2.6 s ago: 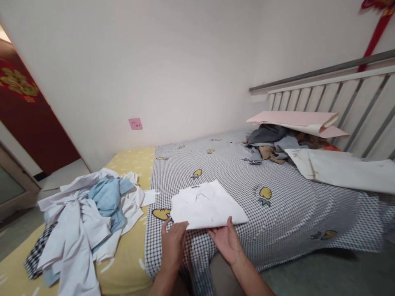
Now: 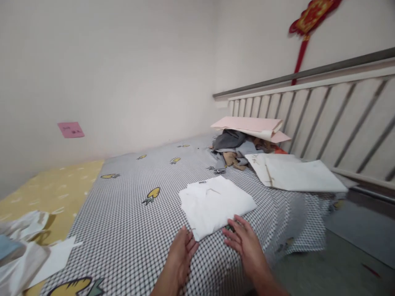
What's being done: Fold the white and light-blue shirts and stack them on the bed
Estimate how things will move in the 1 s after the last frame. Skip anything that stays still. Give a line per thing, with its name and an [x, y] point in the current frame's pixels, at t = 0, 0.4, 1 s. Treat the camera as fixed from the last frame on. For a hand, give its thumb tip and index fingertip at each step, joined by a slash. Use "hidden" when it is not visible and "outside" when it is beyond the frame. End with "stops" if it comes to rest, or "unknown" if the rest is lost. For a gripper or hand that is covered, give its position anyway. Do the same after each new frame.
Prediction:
left hand: [186, 226]/[189, 226] [196, 221]/[198, 226] [209, 232]/[214, 239]
right hand: [233, 223]/[235, 216] [245, 199]/[247, 201] [241, 191]/[241, 181]

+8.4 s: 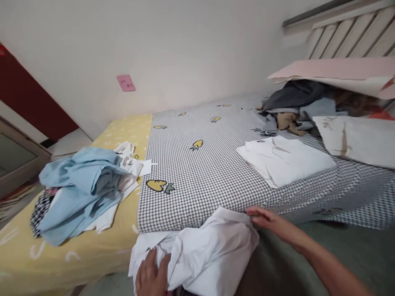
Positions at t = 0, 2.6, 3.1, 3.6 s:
white long-sleeved shirt: [197, 253] hidden [188, 204] [185, 180]

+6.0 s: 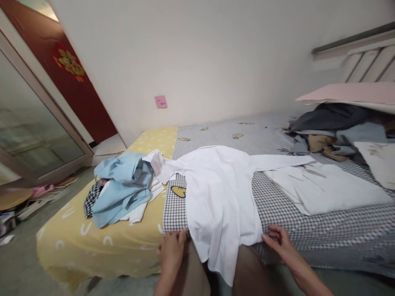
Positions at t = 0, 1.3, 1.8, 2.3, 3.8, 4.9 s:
white long-sleeved shirt: [221, 197] hidden hidden [221, 199] [221, 199] [230, 219]

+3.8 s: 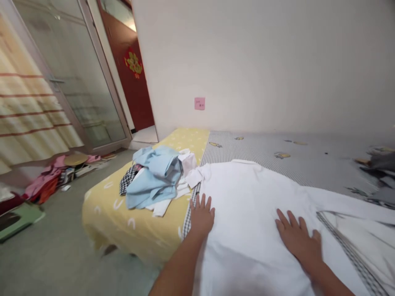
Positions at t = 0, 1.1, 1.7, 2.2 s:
white long-sleeved shirt: [250, 222] [267, 259] [249, 237] [247, 210]
left hand: [213, 210]/[210, 199] outside [168, 277]/[161, 282] [188, 182]/[183, 176]

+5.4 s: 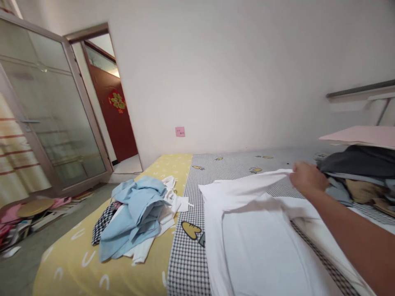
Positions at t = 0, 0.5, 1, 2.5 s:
white long-sleeved shirt: [253, 238] [260, 253] [272, 275] [273, 284]
right hand: [296, 173]/[289, 172] [278, 253]/[269, 246] unknown

